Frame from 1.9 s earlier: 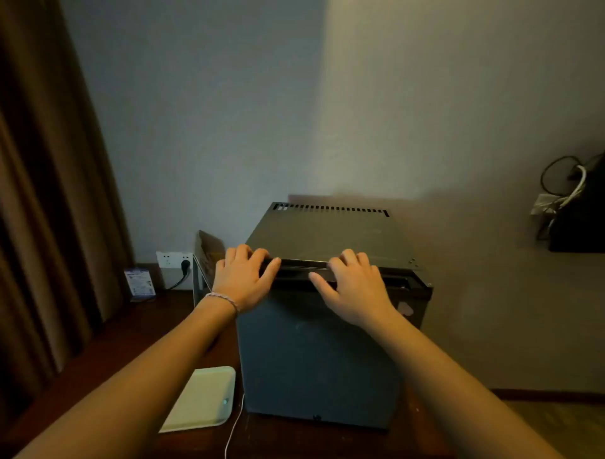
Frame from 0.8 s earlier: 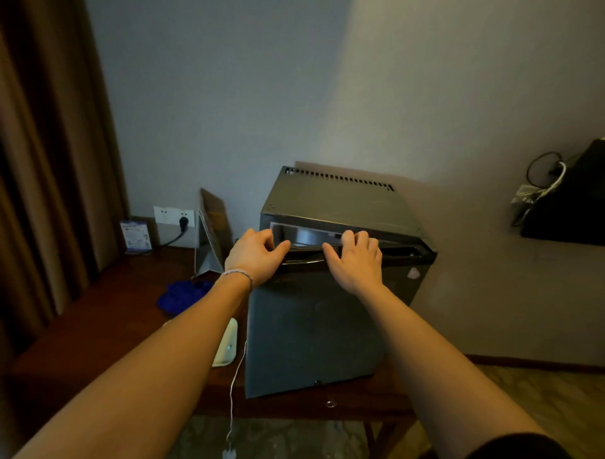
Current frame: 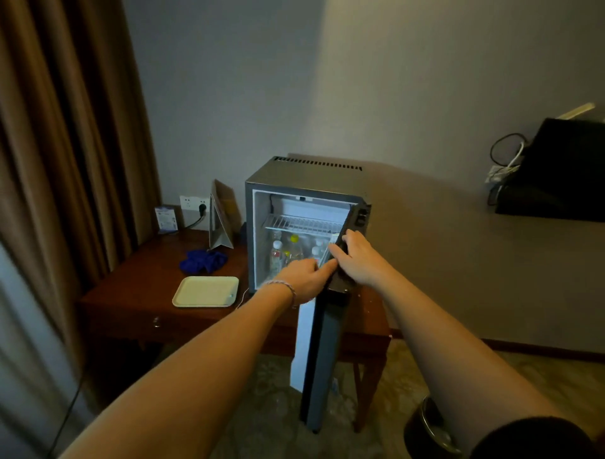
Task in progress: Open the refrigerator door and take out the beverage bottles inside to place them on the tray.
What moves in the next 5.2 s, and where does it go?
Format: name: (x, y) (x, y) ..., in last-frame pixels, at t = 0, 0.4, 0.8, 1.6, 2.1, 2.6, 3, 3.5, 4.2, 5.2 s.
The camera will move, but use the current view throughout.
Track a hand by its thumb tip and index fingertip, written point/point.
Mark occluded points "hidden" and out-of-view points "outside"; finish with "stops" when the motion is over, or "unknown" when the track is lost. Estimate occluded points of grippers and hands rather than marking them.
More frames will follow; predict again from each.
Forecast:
mini fridge door: (326, 326) (381, 326) (415, 327) (434, 318) stops
clear white-capped bottle: (276, 257) (276, 257) (276, 257) (276, 257) (276, 257) (276, 257) (276, 252) (277, 267) (216, 286) (190, 275)
clear white-capped bottle: hidden (315, 259) (315, 259) (315, 259) (315, 259) (315, 259) (316, 257) (303, 270) (244, 272) (208, 265)
left hand: (334, 258)/(320, 282) (322, 256)/(305, 253) (291, 259)/(276, 248) (291, 246)/(277, 237) (291, 244)/(281, 235) (287, 248)/(281, 233) (287, 253)/(283, 249) (284, 252)/(280, 249) (221, 259)/(217, 258) (191, 251)/(189, 251)
right hand: (328, 244)/(339, 250) (370, 257)/(396, 238) (375, 252)/(423, 238) (315, 231)/(329, 219) (304, 251)/(315, 247) (305, 250)/(314, 248) (308, 254)/(312, 255) (300, 252)/(303, 252) (238, 254)/(243, 251) (200, 249)/(205, 249)

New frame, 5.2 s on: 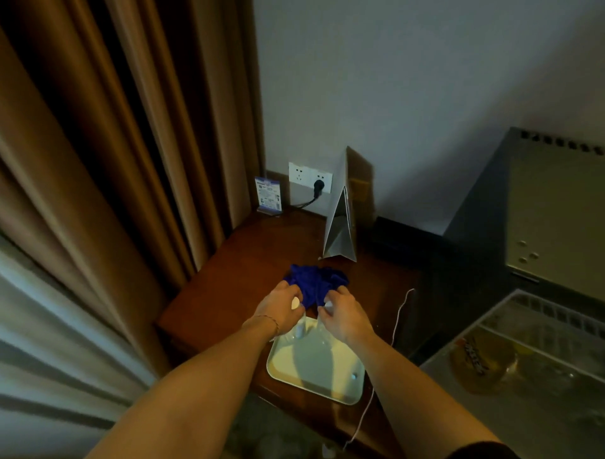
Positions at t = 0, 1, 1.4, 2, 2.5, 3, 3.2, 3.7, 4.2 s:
clear white-capped bottle: (295, 324) (295, 314) (292, 308) stops
yellow-capped drink bottle: (482, 362) (482, 362) (482, 362) (482, 362) (482, 362) (482, 362) (482, 362) (488, 382) (495, 409)
clear white-capped bottle: outside outside outside outside outside outside (603, 415) (598, 418) (596, 456)
left hand: (303, 303)/(300, 298) (307, 293)/(291, 278) (368, 340)/(349, 330) outside/(538, 426) (570, 399)/(518, 336) (556, 376)/(523, 338) (557, 370)/(522, 341) (545, 374)/(523, 371) (546, 394)/(526, 377)
right hand: (319, 305)/(325, 301) (324, 308)/(337, 301) (382, 363)/(393, 354) outside outside (595, 400)/outside (588, 401)/outside (598, 399)/outside (602, 423)/outside

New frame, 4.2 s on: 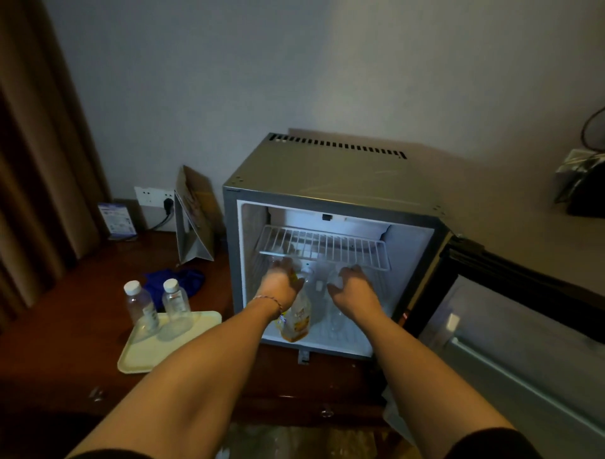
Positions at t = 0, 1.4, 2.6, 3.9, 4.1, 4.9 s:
yellow-capped drink bottle: (295, 312) (132, 340) (147, 335) (134, 334) stops
clear white-capped bottle: (337, 308) (163, 331) (174, 330) (177, 324) stops
bottle with red and green label: (272, 274) (272, 274) (272, 274) (272, 274) (272, 274) (276, 290)
left hand: (301, 279)/(294, 275) (125, 300)/(112, 299) (146, 295)/(127, 294) (303, 289)/(287, 262) (301, 286)/(287, 257) (296, 268)/(284, 252)
right hand: (329, 283)/(340, 279) (151, 308)/(163, 295) (157, 309)/(172, 304) (330, 286)/(349, 279) (327, 285)/(345, 280) (327, 271)/(344, 268)

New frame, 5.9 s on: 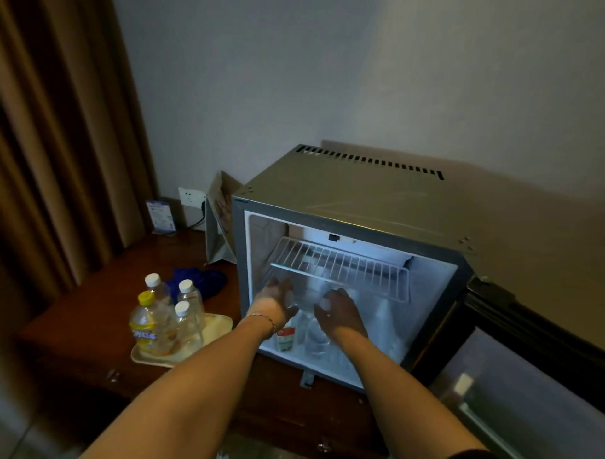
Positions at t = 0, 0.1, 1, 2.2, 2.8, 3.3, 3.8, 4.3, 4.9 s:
bottle with red and green label: (285, 329) (276, 336) (65, 367) (87, 291) (92, 294) stops
small filled water bottle: (319, 331) (311, 332) (123, 357) (115, 286) (120, 293) (125, 291) stops
left hand: (298, 307)/(290, 287) (287, 312)/(279, 294) (73, 338)/(63, 320) (86, 273)/(84, 263) (95, 276)/(92, 266) (100, 268)/(81, 251) (208, 287)/(193, 272) (285, 342)/(273, 318) (287, 354)/(274, 329)
right hand: (316, 304)/(323, 304) (305, 303)/(312, 301) (105, 327)/(114, 326) (100, 268)/(108, 263) (109, 273)/(119, 265) (111, 262)/(127, 256) (213, 302)/(221, 295) (305, 331)/(313, 322) (317, 346)/(322, 336)

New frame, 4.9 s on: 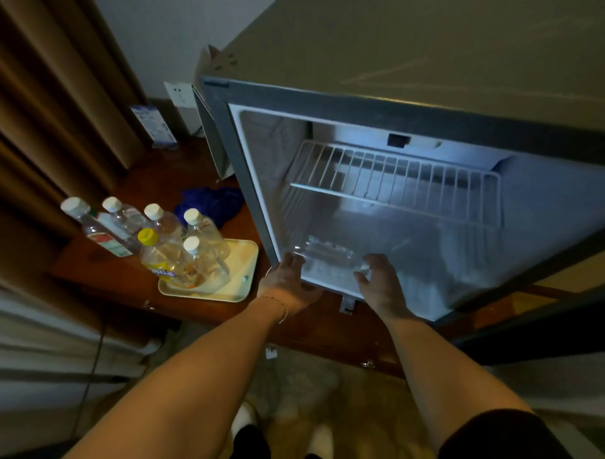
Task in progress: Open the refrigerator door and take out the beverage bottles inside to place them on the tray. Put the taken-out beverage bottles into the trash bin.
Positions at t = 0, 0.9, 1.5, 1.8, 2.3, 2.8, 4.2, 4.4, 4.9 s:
clear white-capped bottle: (205, 263) (205, 263) (205, 263) (205, 263) (205, 263) (210, 264) outside outside outside
clear white-capped bottle: (331, 257) (329, 270) (190, 312) (167, 295) (223, 261) (227, 256) outside outside hidden
left hand: (323, 287)/(305, 258) (298, 315)/(273, 278) (122, 346)/(104, 308) (78, 330)/(61, 302) (183, 252)/(174, 228) (204, 245)/(200, 233) outside/(289, 455) outside unknown
right hand: (358, 274)/(363, 261) (331, 275)/(340, 263) (169, 301)/(181, 289) (143, 282)/(153, 271) (211, 240)/(218, 227) (214, 237)/(221, 228) outside outside unknown

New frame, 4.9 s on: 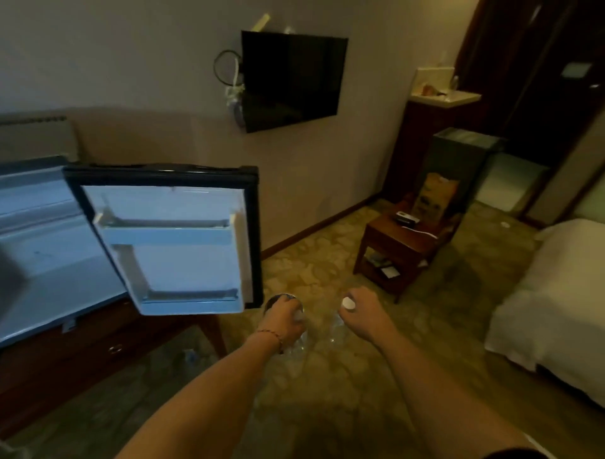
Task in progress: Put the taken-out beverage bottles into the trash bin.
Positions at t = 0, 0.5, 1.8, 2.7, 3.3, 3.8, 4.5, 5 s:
clear white-capped bottle: (296, 336) (334, 296) (289, 264) (283, 319) hidden hidden hidden hidden
clear white-capped bottle: (340, 323) (372, 285) (300, 242) (290, 307) hidden hidden hidden hidden
left hand: (305, 319)/(302, 310) (344, 277)/(339, 274) (290, 249)/(282, 250) (282, 305)/(277, 306) (285, 278)/(280, 279) (290, 233)/(280, 235) (326, 251)/(313, 258) (285, 319)/(265, 336)
right hand: (340, 305)/(346, 302) (370, 272)/(377, 270) (295, 236)/(294, 236) (284, 303)/(283, 302) (290, 271)/(286, 268) (297, 225)/(292, 222) (331, 243)/(317, 239) (297, 301)/(280, 296)

